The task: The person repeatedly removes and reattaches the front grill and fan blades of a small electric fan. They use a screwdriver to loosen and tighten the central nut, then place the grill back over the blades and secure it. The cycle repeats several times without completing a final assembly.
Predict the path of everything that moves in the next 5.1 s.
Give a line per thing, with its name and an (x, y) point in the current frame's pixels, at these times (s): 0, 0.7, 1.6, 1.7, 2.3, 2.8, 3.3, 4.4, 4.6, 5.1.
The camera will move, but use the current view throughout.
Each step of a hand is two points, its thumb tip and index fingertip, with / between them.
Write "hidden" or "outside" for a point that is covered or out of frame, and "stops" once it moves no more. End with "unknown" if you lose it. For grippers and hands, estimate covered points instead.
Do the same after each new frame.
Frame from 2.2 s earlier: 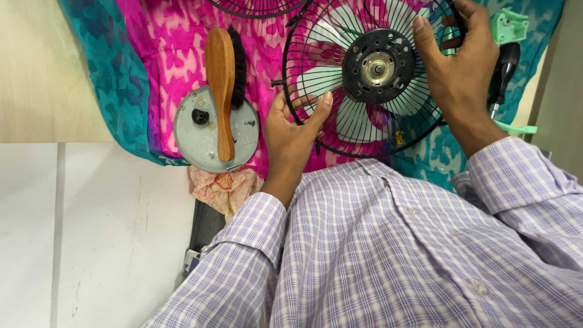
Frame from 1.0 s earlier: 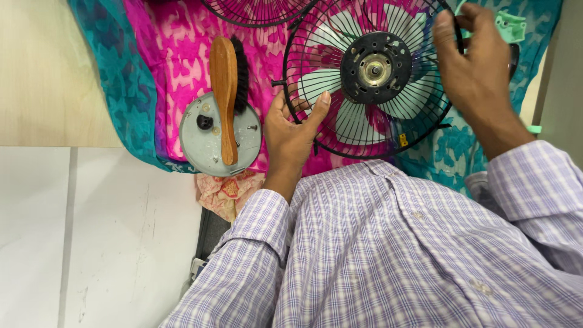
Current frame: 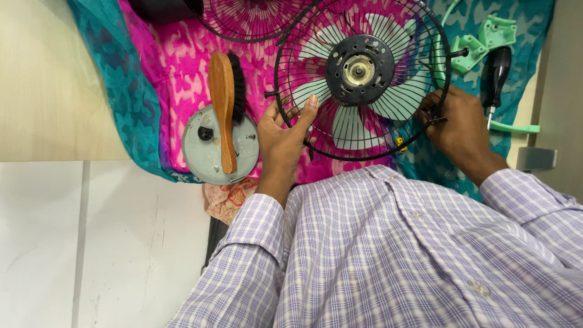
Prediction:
fan assembly with black wire grill, motor and green blades: (360, 73) (353, 65) (357, 63) (357, 62) (358, 63) (371, 74) (364, 74) (361, 69) (361, 68) (354, 57)
small metal screw: hidden hidden hidden hidden hidden (414, 48) (395, 81) (377, 81) (372, 80) hidden
left hand: (314, 97)/(303, 91) (305, 91)/(300, 104) (311, 88)/(303, 100) (310, 89)/(304, 99) (310, 89)/(301, 94) (330, 91)/(314, 83) (327, 92)/(306, 82) (318, 90)/(301, 85) (318, 89)/(303, 86) (310, 64)/(298, 88)
right hand: (421, 117)/(421, 107) (431, 71)/(440, 62) (440, 18)/(444, 6) (439, 18)/(447, 10) outside (434, 42)/(433, 50) (406, 80)/(409, 74) (392, 79)/(403, 67) (385, 76)/(394, 59) (386, 49)/(377, 46)

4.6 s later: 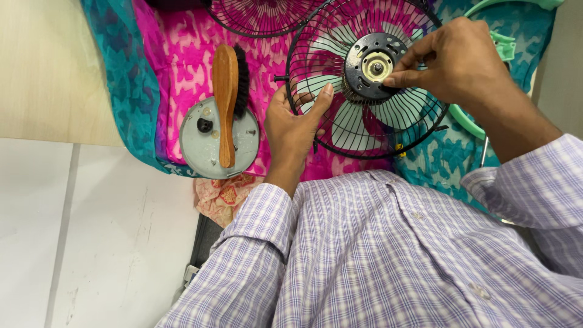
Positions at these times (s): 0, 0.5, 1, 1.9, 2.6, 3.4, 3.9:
fan assembly with black wire grill, motor and green blades: (373, 71) (367, 60) (368, 59) (378, 52) (383, 53) (396, 0) (382, 9)
small metal screw: (381, 85) hidden hidden hidden hidden (450, 98) (450, 98)
left hand: (329, 88)/(313, 85) (323, 63)/(308, 87) (320, 65)/(306, 82) (393, 140)/(383, 50) (402, 126)/(393, 41) (407, 30)/outside outside
right hand: (393, 82)/(404, 65) (397, 55)/(389, 51) (417, 58)/(387, 55) (443, 100)/(431, 106) (423, 80)/(420, 81) (451, 19)/(430, 32) (453, 12)/(432, 27)

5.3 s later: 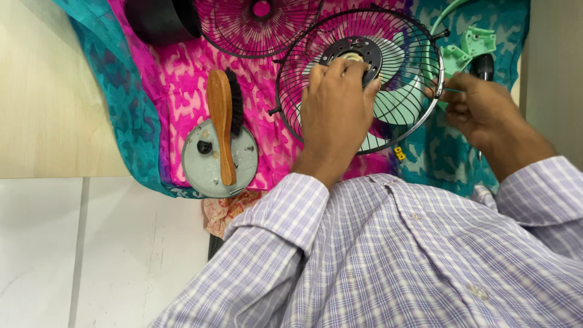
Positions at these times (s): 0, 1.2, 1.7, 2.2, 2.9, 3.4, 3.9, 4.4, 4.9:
fan assembly with black wire grill, motor and green blades: (357, 75) (354, 79) (350, 80) (354, 84) (351, 92) (355, 93) (354, 91) (358, 86) (333, 87)
left hand: (382, 85)/(362, 65) (360, 60)/(353, 51) (307, 87)/(273, 85) (320, 91)/(290, 90) (318, 112)/(290, 109) (193, 141)/(184, 128) (301, 109)/(304, 107) (309, 98)/(307, 95) (274, 104)/(280, 105)
right hand: (457, 74)/(441, 84) (418, 70)/(409, 95) (420, 75)/(418, 96) (443, 91)/(443, 94) (351, 133)/(362, 68) (354, 134)/(365, 71) (353, 132)/(364, 68) (419, 77)/(438, 43) (424, 76)/(385, 105)

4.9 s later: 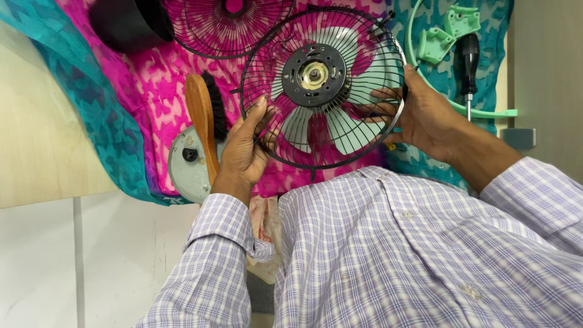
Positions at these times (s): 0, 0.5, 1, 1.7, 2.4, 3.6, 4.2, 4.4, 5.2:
fan assembly with black wire grill, motor and green blades: (319, 80) (304, 90) (298, 91) (306, 97) (298, 98) (299, 95) (303, 88) stops
small metal screw: hidden hidden hidden hidden (288, 73) (293, 68) (302, 67) (304, 65) (298, 67)
left hand: (259, 102)/(266, 103) (243, 110)/(248, 111) (241, 115)/(245, 113) (257, 125)/(251, 110) (257, 133)/(256, 121) (266, 97)/(265, 101) (265, 92)/(262, 96) (266, 89)/(264, 94) (266, 86)/(264, 91)
right hand: (411, 64)/(373, 96) (411, 68)/(371, 105) (389, 111)/(387, 103) (452, 5)/outside (294, 71)/(291, 60) (305, 70)/(296, 68) (308, 73)/(302, 60) (309, 64)/(307, 51) (303, 65)/(306, 57)

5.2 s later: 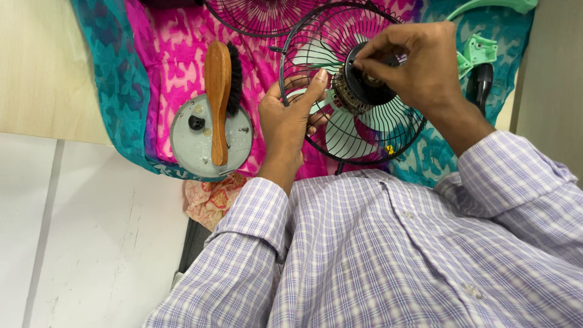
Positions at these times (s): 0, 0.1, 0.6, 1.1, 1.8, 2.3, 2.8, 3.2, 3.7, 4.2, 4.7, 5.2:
fan assembly with black wire grill, motor and green blades: (358, 82) (356, 81) (359, 84) (354, 82) (356, 82) (358, 81) (358, 87) (360, 87) (370, 82) (356, 70) (357, 75) (366, 68)
left hand: (321, 74)/(312, 81) (321, 73)/(312, 80) (321, 75)/(310, 81) (320, 73)/(309, 80) (323, 74)/(314, 81) (326, 72)/(314, 80) (313, 64)/(310, 81) (312, 65)/(310, 81) (308, 72)/(308, 89) (292, 64)/(298, 88) (261, 98)/(277, 102) (326, 116)/(326, 104)
right hand: (359, 62)/(364, 55) (360, 66)/(362, 59) (361, 62)/(358, 45) (362, 74)/(353, 63) (359, 61)/(364, 58) (360, 66)/(363, 56) (361, 61)/(361, 57) (355, 69)/(361, 60) (359, 68)/(370, 63) (457, 11)/outside (421, 69)/(427, 33) (429, 69)/(423, 47)

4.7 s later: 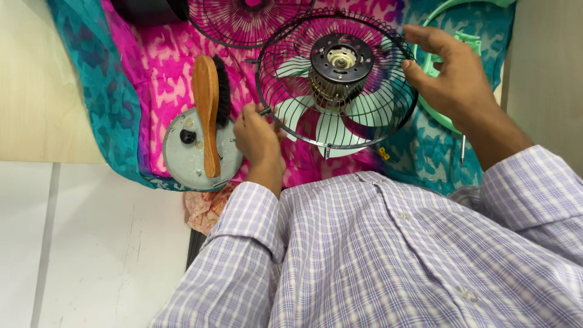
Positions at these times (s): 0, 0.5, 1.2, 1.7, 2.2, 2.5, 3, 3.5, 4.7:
fan assembly with black wire grill, motor and green blades: (339, 75) (348, 68) (353, 44) (398, 45) (439, 39) (458, 18) (467, 2) (410, 40) (387, 75)
left hand: (247, 103)/(265, 106) (312, 117)/(313, 105) (331, 75)/(331, 69) (363, 77)/(348, 40) (401, 69)/(373, 35) (408, 44)/outside outside (406, 27)/(406, 9) (379, 90)/(367, 60)
right hand: (401, 65)/(404, 30) (408, 65)/(402, 44) (425, 42)/(424, 1) (449, 86)/(436, 14) (490, 43)/(457, 52) (519, 31)/(480, 28) (511, 48)/(472, 14) (459, 40)/(399, 45) (422, 105)/(411, 104)

